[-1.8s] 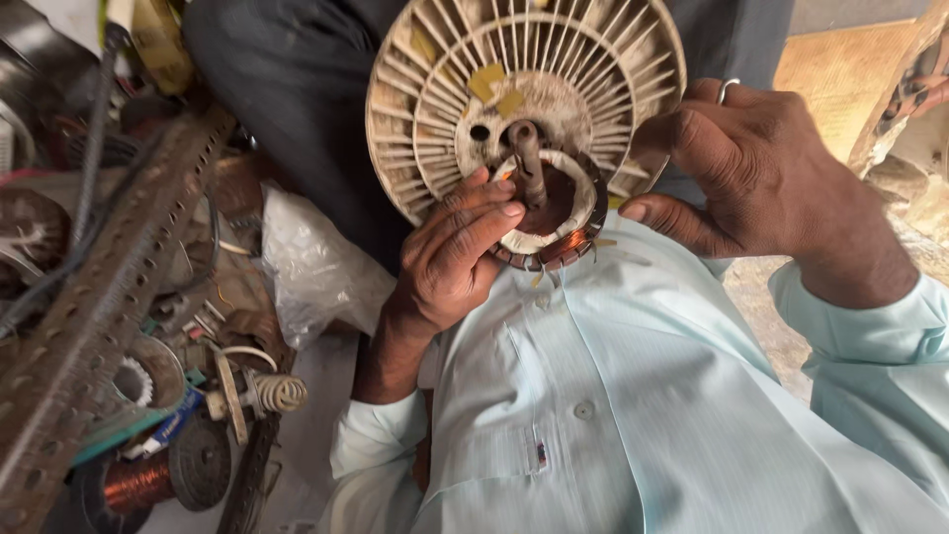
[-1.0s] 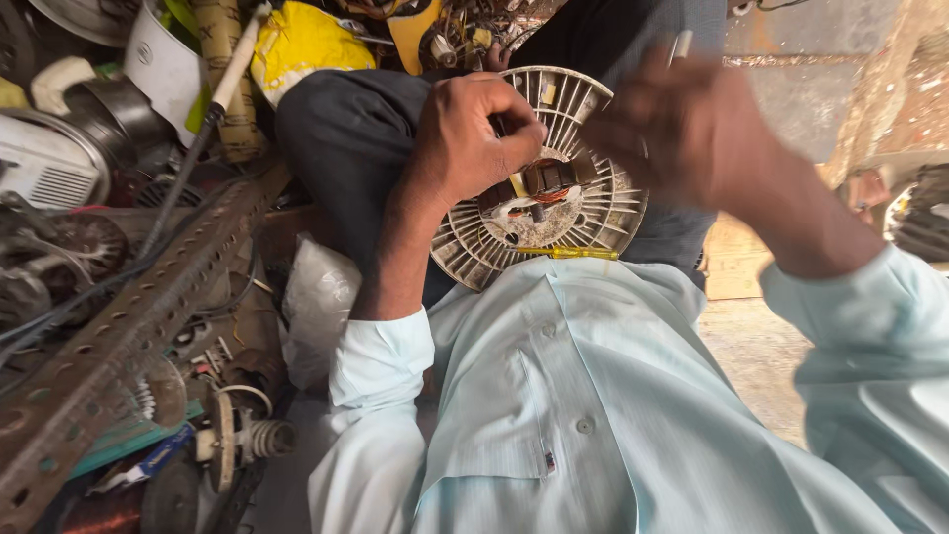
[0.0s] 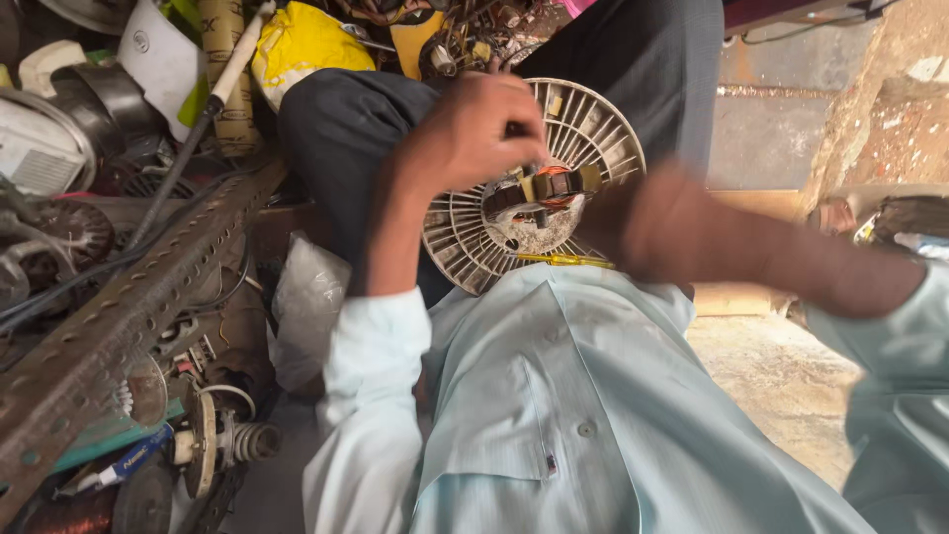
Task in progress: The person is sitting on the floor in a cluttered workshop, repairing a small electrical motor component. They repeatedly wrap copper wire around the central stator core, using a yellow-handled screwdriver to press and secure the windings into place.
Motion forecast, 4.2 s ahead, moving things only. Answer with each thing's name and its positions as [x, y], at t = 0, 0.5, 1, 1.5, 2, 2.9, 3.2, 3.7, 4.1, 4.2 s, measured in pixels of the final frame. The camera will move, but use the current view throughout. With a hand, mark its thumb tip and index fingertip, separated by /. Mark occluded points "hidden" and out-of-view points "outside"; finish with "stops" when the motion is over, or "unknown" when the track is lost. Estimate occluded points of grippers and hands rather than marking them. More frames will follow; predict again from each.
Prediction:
thin copper wire: [560, 202] [562, 205] [564, 209] [566, 213] [566, 212] [567, 211] [568, 167] [578, 186] [563, 201] [564, 202]
left hand: [549, 134]/[536, 125] [537, 162]/[520, 158] [536, 236]/[546, 227] [545, 167]/[539, 150] [575, 141]/[552, 132] [537, 165]/[531, 155] [486, 159]/[483, 161] [551, 127]/[541, 127] [566, 270]/[592, 250] [553, 248]/[559, 234]
right hand: [627, 245]/[625, 240] [586, 75]/[583, 52] [567, 191]/[555, 171] [629, 301]/[619, 288] [617, 131]/[618, 119] [627, 298]/[630, 293] [681, 151]/[675, 123] [617, 219]/[594, 196] [619, 268]/[594, 253] [584, 179]/[550, 140]

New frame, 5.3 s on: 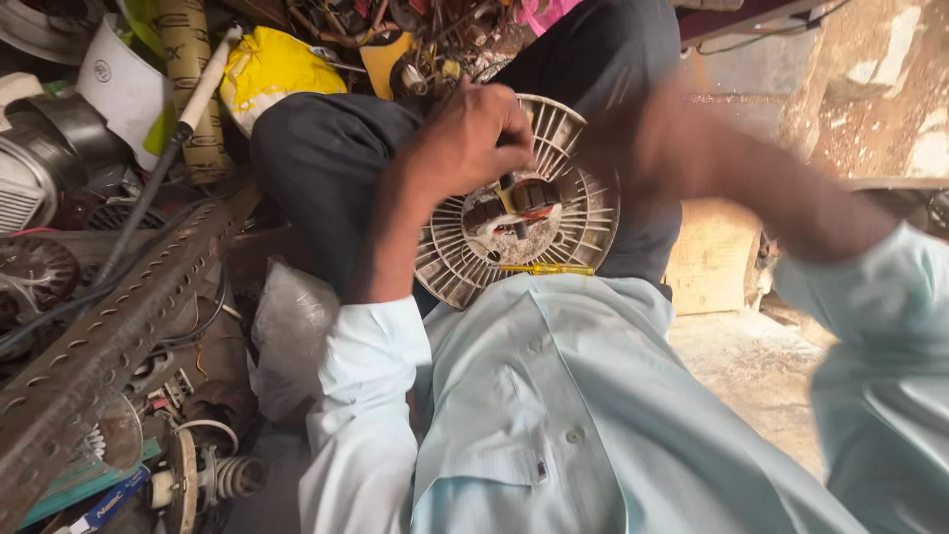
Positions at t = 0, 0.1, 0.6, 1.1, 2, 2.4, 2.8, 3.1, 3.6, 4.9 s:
motor stator with shaft and copper windings: [519, 200] [525, 188] [523, 192] [537, 186] [533, 186] [538, 183] [550, 186] [531, 187] [534, 186] [539, 186]
thin copper wire: [543, 200] [543, 200] [540, 184] [536, 163] [551, 203] [564, 186] [580, 165] [528, 161] [555, 205] [557, 205]
left hand: [541, 150]/[527, 137] [519, 147]/[514, 136] [548, 144]/[522, 132] [523, 193]/[505, 192] [528, 134]/[516, 129] [518, 150]/[499, 143] [555, 188]/[531, 180] [531, 217]/[521, 216] [524, 170]/[522, 158] [526, 137]/[511, 137]
right hand: [606, 174]/[592, 154] [638, 253]/[646, 250] [600, 130]/[585, 116] [538, 111]/[524, 102] [629, 278]/[603, 263] [568, 84]/[560, 67] [614, 133]/[609, 122] [519, 95]/[514, 81] [605, 290]/[619, 283] [630, 260]/[634, 257]

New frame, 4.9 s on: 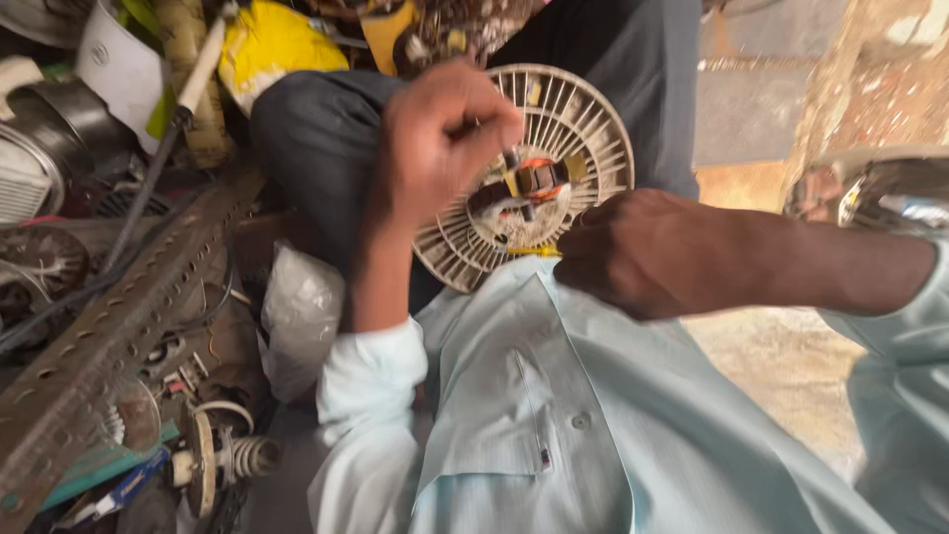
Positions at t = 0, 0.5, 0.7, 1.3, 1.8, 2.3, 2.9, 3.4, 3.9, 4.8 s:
motor stator with shaft and copper windings: [531, 179] [522, 196] [535, 176] [529, 198] [529, 198] [529, 198] [529, 198] [529, 198] [550, 202] [514, 182]
thin copper wire: [549, 199] hidden hidden hidden hidden hidden hidden hidden hidden [521, 164]
left hand: [514, 131]/[499, 131] [550, 161]/[532, 148] [540, 223]/[536, 208] [429, 295]/[411, 294] [595, 326]/[596, 303] [596, 338]/[599, 299] [610, 334]/[613, 276] [624, 329]/[634, 255] [557, 217]/[571, 186] [511, 218]/[488, 166]
right hand: [625, 254]/[629, 251] [629, 174]/[598, 149] [592, 258]/[571, 252] outside [625, 259]/[624, 252] [619, 237]/[629, 260] [630, 222]/[640, 248] [631, 220]/[636, 243] [624, 231]/[628, 250] [537, 153]/[515, 148]

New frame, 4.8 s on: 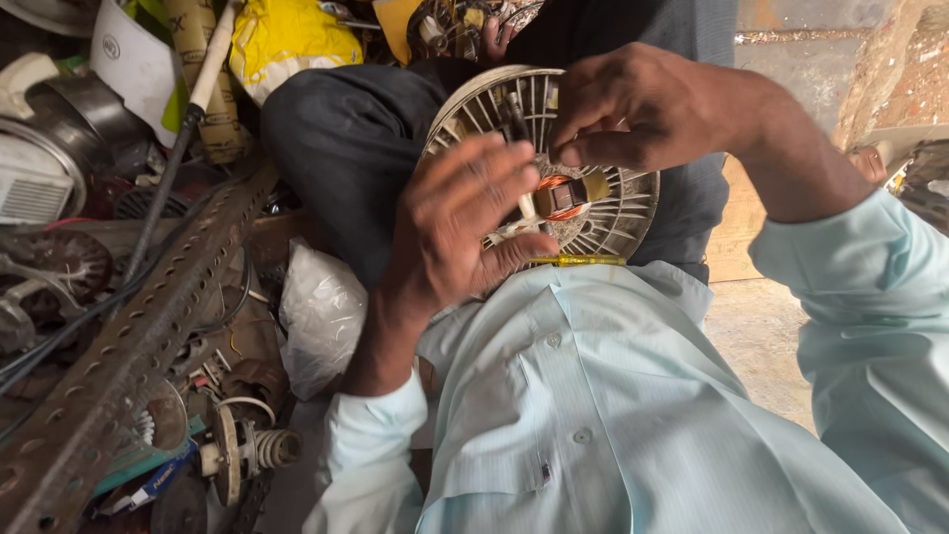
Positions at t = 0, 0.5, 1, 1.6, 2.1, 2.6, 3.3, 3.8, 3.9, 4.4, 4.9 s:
thin copper wire: [558, 172] [575, 167] [585, 180] [603, 201] [572, 182] [550, 169] [552, 170] [553, 170] [554, 170] [566, 189] [577, 206]
left hand: [549, 241]/[525, 182] [548, 132]/[528, 136] [562, 269]/[560, 249] [565, 258]/[583, 250] [562, 156]/[528, 161] [558, 253]/[553, 244] [555, 253]/[541, 247] [572, 278]/[573, 262] [548, 236]/[537, 231] [564, 249]/[560, 229] [558, 141]/[543, 132]
right hand: [576, 160]/[552, 155] [619, 134]/[622, 123] [579, 167]/[570, 160] [629, 195]/[625, 191] [614, 63]/[613, 51] [542, 146]/[528, 140] [549, 118]/[541, 106] [613, 233]/[595, 225] [552, 157]/[537, 133] [624, 281]/[603, 273] [653, 247]/[663, 246]

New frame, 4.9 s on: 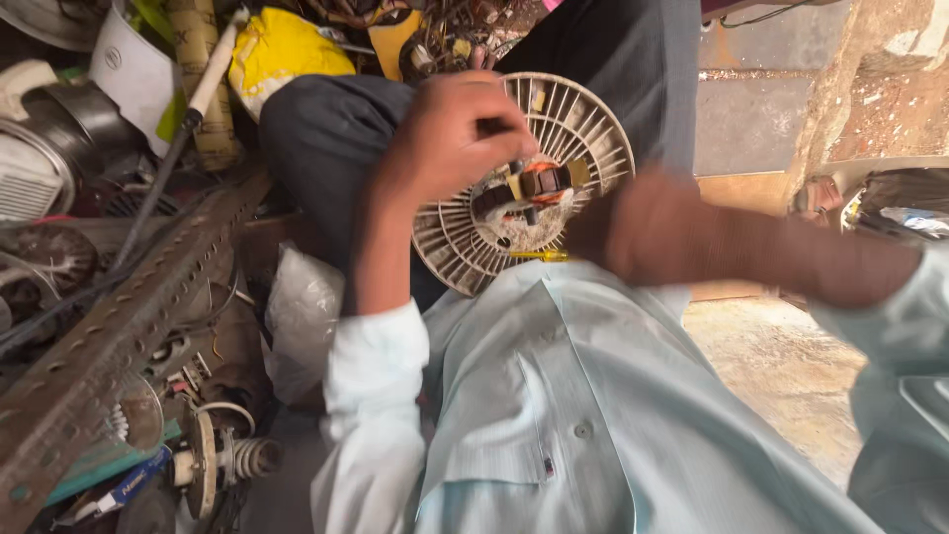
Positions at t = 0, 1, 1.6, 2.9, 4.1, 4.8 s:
motor stator with shaft and copper windings: [534, 184] [544, 188] [528, 200] [541, 180] [539, 184] [553, 181]
left hand: [534, 133]/[520, 124] [533, 232]/[526, 225] [547, 245]/[541, 236] [548, 238]/[543, 230] [528, 135]/[519, 125] [531, 178]/[528, 166]
right hand: [623, 242]/[632, 241] [535, 113]/[525, 97] [548, 182]/[546, 170] [605, 265]/[593, 250] [635, 262]/[649, 257] [626, 292]/[613, 279]

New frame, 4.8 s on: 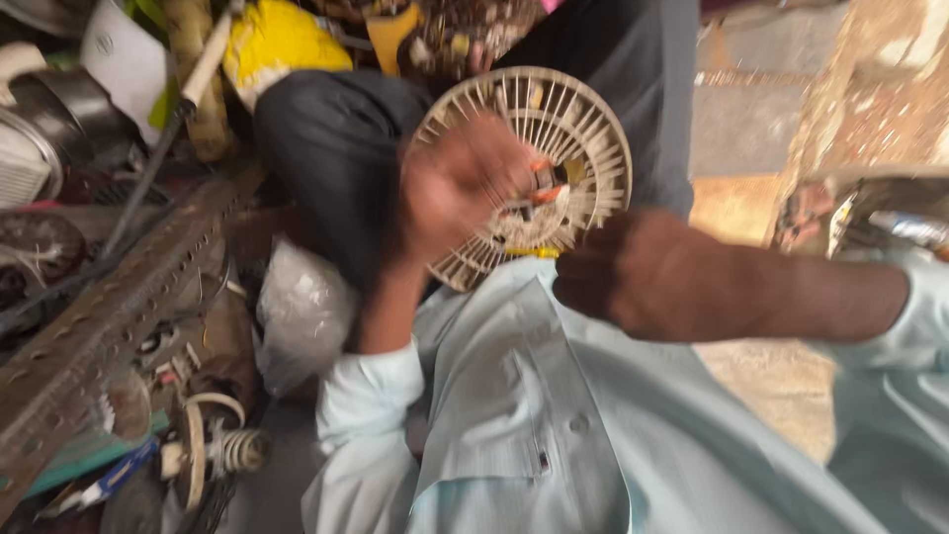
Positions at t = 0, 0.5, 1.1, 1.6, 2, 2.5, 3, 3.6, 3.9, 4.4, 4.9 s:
motor stator with shaft and copper windings: [543, 181] [530, 189] [526, 190] [531, 208] [532, 186] [552, 182] [551, 177] [537, 196] [534, 193] [538, 184] [527, 189]
thin copper wire: hidden hidden [541, 151] [652, 103] [656, 126] [655, 111] [663, 104] [667, 112] [636, 135] [589, 170] [547, 201]
left hand: [521, 177]/[518, 165] [557, 138]/[534, 128] [503, 221]/[482, 174] [514, 216]/[491, 171] [511, 190]/[487, 134] [546, 173]/[537, 125] [550, 175]/[534, 156] [524, 225]/[497, 165] [518, 217]/[492, 158] [544, 211]/[533, 193] [529, 151]/[511, 147]
right hand: [614, 291]/[602, 278] [625, 164]/[628, 151] [560, 90]/[559, 83] [584, 95]/[555, 110] [589, 137]/[538, 112] [603, 156]/[557, 130] [590, 166]/[545, 142] [584, 203]/[549, 160] [589, 180]/[554, 151] [554, 174]/[543, 135] [604, 234]/[579, 222]

